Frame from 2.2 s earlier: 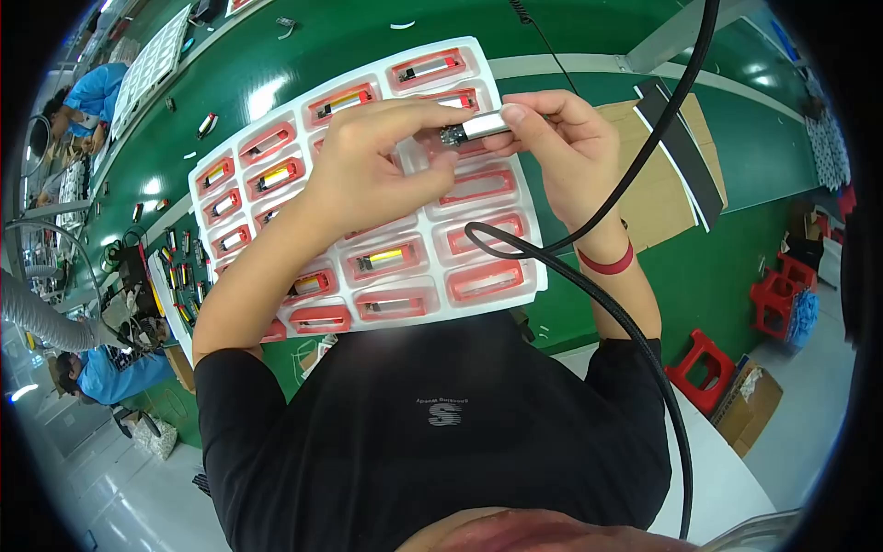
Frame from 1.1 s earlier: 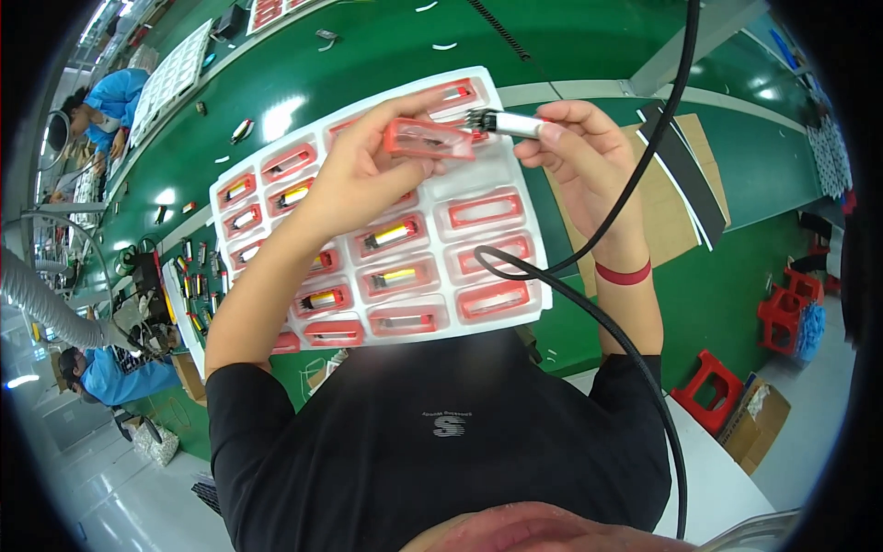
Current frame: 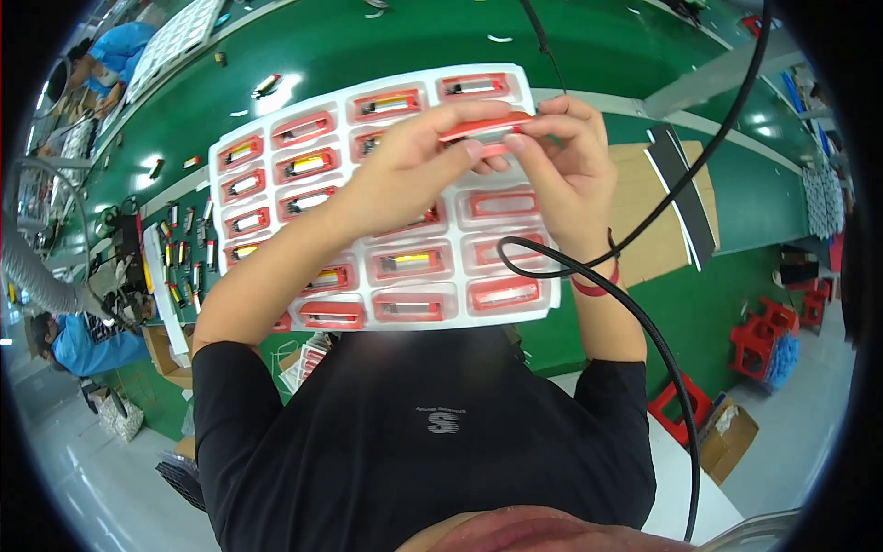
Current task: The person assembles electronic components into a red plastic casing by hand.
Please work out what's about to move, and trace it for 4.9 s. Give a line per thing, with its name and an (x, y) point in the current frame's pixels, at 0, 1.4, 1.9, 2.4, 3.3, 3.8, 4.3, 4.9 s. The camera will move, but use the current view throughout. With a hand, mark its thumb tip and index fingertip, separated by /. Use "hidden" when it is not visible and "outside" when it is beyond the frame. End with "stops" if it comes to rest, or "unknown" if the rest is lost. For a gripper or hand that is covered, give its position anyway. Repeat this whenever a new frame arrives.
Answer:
red plastic casing: (483, 135) (488, 146) (489, 147) (510, 196) (485, 165) (492, 173) (500, 172) (497, 160)
battery module with circuit board: (486, 137) hidden (494, 133) (522, 180) (484, 165) hidden hidden (495, 160)
battery module with circuit board: (266, 86) (266, 86) (266, 86) (266, 86) (340, 57) (362, 69) (355, 50) (426, 82)
left hand: (485, 150)/(507, 110) (437, 147)/(494, 106) (446, 154)/(438, 42) (467, 197)/(494, 166) (335, 70)/(332, 64) (351, 77)/(353, 60) (342, 58)/(342, 50) (410, 89)/(434, 106)
right hand: (518, 145)/(531, 107) (525, 159)/(515, 132) (532, 164)/(539, 151) (533, 202)/(555, 178) (520, 154)/(517, 149) (535, 182)/(524, 169) (531, 181)/(536, 176) (532, 155)/(533, 145)

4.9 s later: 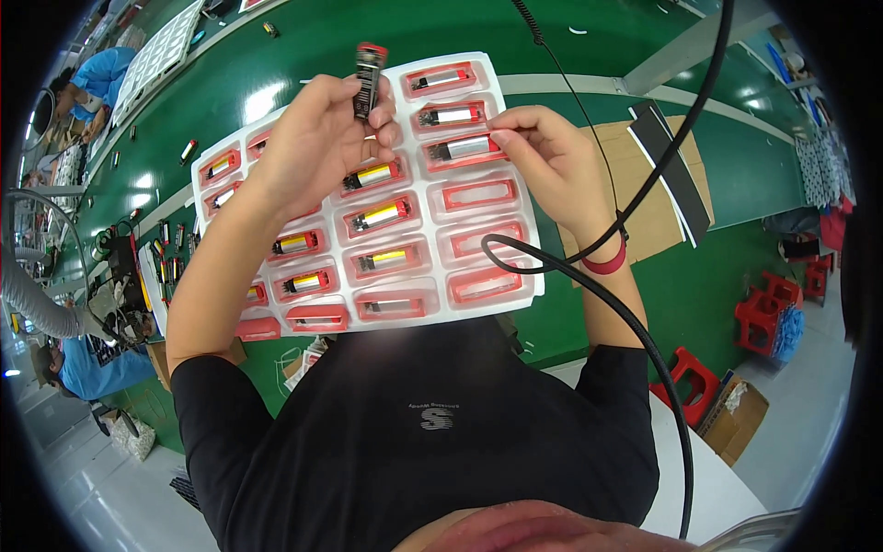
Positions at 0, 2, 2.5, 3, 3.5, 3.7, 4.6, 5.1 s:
red plastic casing: (462, 149) (477, 182) (478, 189) (469, 186) (457, 175) (454, 178) (467, 121) (541, 140)
battery module with circuit board: (461, 149) (476, 168) (485, 180) (473, 176) (467, 167) (462, 168) (467, 116) (548, 145)
battery module with circuit board: (367, 80) (381, 258) (377, 261) (363, 217) (319, 207) (324, 206) (361, 74) (439, 143)
left hand: (361, 90)/(388, 102) (432, 202)/(393, 201) (431, 210)/(401, 208) (423, 197)/(391, 191) (422, 179)/(359, 175) (418, 184)/(368, 174) (405, 85)/(395, 95) (428, 155)/(439, 130)
right hand: (498, 140)/(499, 130) (515, 175)/(531, 162) (507, 193)/(530, 183) (514, 185)/(518, 163) (483, 217)/(515, 187) (473, 222)/(511, 189) (504, 139)/(500, 109) (564, 142)/(568, 134)

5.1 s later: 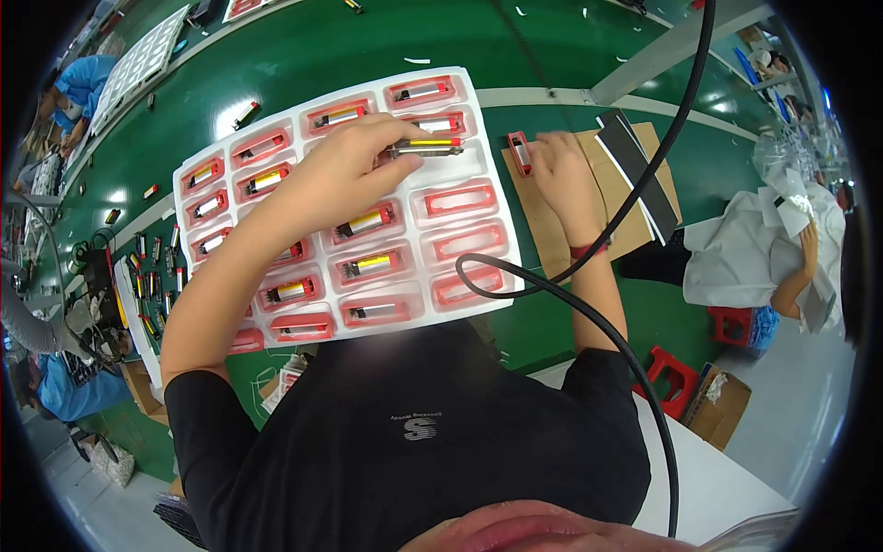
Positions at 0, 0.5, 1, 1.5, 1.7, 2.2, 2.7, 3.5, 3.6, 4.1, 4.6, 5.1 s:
red plastic casing: (459, 200) (462, 197) (403, 136) (415, 153) (418, 160) (419, 161) (439, 161) (445, 163) (433, 166) (445, 160) stops
battery module with circuit board: (425, 146) (503, 137) (488, 125) (414, 153) (416, 160) (417, 162) (429, 162) (444, 163) (431, 165) (444, 159) stops
battery module with circuit board: (246, 115) (246, 115) (246, 115) (246, 115) (246, 115) (246, 115) (246, 115) (246, 115) (246, 115) (428, 75) (491, 186) (551, 174)
left hand: (411, 160)/(420, 138) (444, 208)/(446, 186) (407, 172)/(417, 121) (416, 182)/(435, 127) (414, 187)/(437, 135) (412, 173)/(434, 141) (402, 179)/(433, 140) (353, 71)/(357, 56) (327, 78)/(321, 71) (390, 100)/(390, 80) (433, 197)/(454, 173) (461, 251)/(467, 226)
right hand: (535, 149)/(539, 142) (528, 136)/(520, 120) (510, 150)/(517, 129) (457, 171)/(458, 147) (455, 171)/(454, 150) (467, 156)/(457, 133) (470, 169)/(462, 139) (476, 160)/(471, 148) (468, 159)/(464, 146) (469, 122)/(474, 86) (496, 169)/(485, 161) (548, 163)/(542, 141)

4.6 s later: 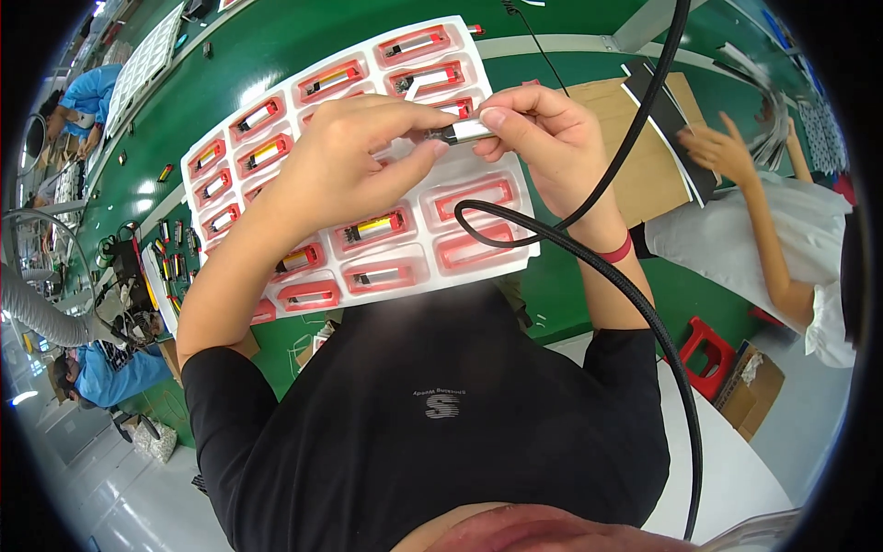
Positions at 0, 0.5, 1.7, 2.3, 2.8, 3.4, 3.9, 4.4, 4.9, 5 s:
red plastic casing: (473, 200) (481, 190) (414, 104) (464, 132) (459, 134) (440, 133) (457, 108) (483, 140) (455, 154) (452, 159)
battery module with circuit board: (466, 131) (510, 97) (401, 95) hidden hidden (442, 99) (465, 72) (486, 115) (455, 151) (451, 157)
battery module with circuit board: (473, 29) (473, 29) (473, 29) (473, 29) (473, 29) (473, 29) (473, 29) (473, 29) (582, 27) (583, 27)
left hand: (423, 153)/(444, 124) (466, 209)/(470, 182) (408, 119)/(428, 76) (421, 144)/(454, 109) (414, 144)/(446, 98) (416, 136)/(422, 84) (417, 118)/(430, 67) (434, 161)/(453, 120) (440, 156)/(439, 148) (442, 153)/(438, 151)
right hand: (492, 115)/(480, 108) (553, 106)/(543, 81) (446, 100)/(445, 73) (495, 139)/(480, 107) (500, 138)/(482, 104) (473, 142)/(491, 103) (500, 108)/(506, 68) (500, 127)/(511, 107) (591, 29)/(578, 10) (592, 28)/(586, 18)

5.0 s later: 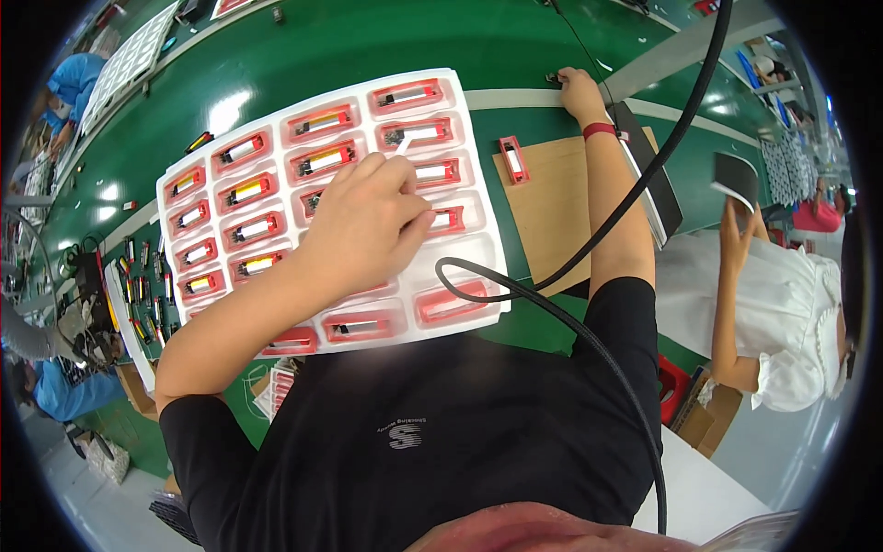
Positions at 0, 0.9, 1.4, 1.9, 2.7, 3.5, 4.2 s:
red plastic casing: (513, 159) (514, 163) (435, 275) (437, 264) stops
red plastic casing: (451, 302) (459, 309) (267, 216) (306, 146) (365, 158) (379, 195) (377, 178)
battery module with circuit board: (513, 159) (515, 162) (435, 275) (437, 264) stops
battery module with circuit board: (556, 77) (548, 183) (481, 257) (424, 149) (400, 189) (378, 197) (378, 186)
left hand: (424, 213)/(420, 209) (429, 319)/(426, 301) (241, 217)/(291, 184) (330, 165)/(334, 131) (365, 214)/(370, 169) (377, 233)/(390, 164) (374, 205)/(391, 158)
right hand: (564, 79)/(560, 68) (517, 190)/(532, 174) (478, 265)/(466, 220) (462, 169)/(449, 142) (441, 175)/(425, 165) (425, 196)/(418, 175) (419, 192)/(414, 170)

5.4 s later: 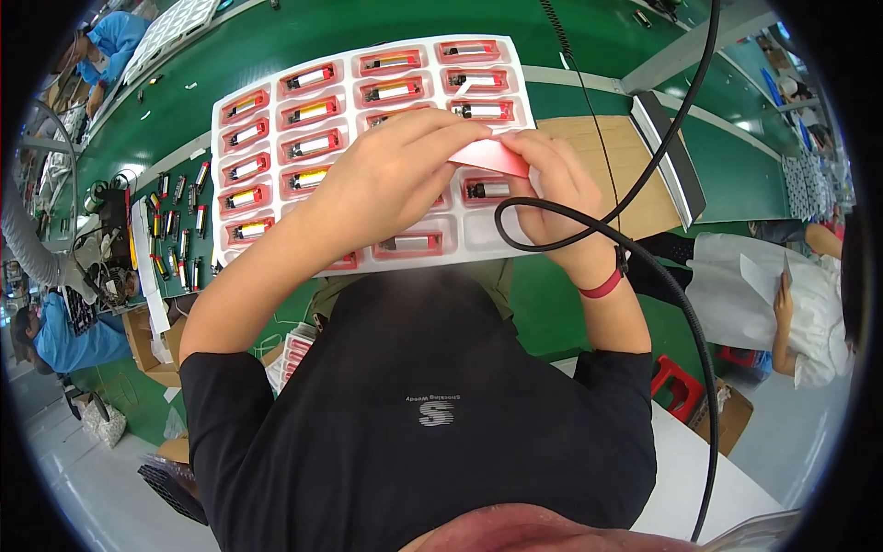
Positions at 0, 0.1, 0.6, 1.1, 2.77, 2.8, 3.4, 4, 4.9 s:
white plastic tray of red casings: (375, 159) (375, 159) (375, 159) (375, 159) (375, 159) (375, 159) (373, 163) (375, 162) (364, 100)
red plastic casing: (490, 189) (490, 189) (490, 189) (490, 189) (490, 189) (490, 189) (490, 189) (495, 187) (503, 90)
red plastic casing: (481, 110) (481, 110) (481, 110) (481, 110) (481, 110) (481, 110) (481, 110) (478, 105) (474, 14)
red plastic casing: (489, 147) (489, 147) (489, 147) (489, 147) (489, 147) (489, 147) (489, 147) (487, 144) (484, 39)
red plastic casing: (490, 157) (498, 160) (495, 130) (496, 171) (525, 118) (527, 131) (495, 236) (501, 229) (518, 138)
battery module with circuit board: (490, 189) (490, 189) (490, 189) (490, 189) (490, 189) (490, 189) (490, 189) (495, 187) (503, 90)
battery module with circuit board: (481, 110) (481, 110) (481, 110) (481, 110) (481, 110) (481, 110) (481, 110) (478, 105) (474, 14)
battery module with circuit board: (489, 147) (489, 147) (489, 147) (489, 147) (489, 147) (489, 147) (489, 147) (487, 144) (485, 39)
battery module with circuit board: hidden hidden hidden (500, 162) hidden hidden (491, 237) (500, 230) (516, 138)
left hand: (444, 159)/(480, 128) (451, 161)/(490, 132) (472, 137)/(485, 99) (465, 164)/(466, 77) (485, 149)/(509, 108) (485, 152)/(509, 108) (203, 180)/(194, 163) (199, 185)/(213, 158) (174, 99)/(191, 63)
right hand: (514, 168)/(509, 137) (518, 169)/(517, 137) (516, 145)/(525, 112) (516, 199)/(524, 191) (546, 140)/(563, 97) (549, 140)/(568, 94) (504, 237)/(489, 223) (540, 137)/(538, 107) (551, 41)/(539, 17)

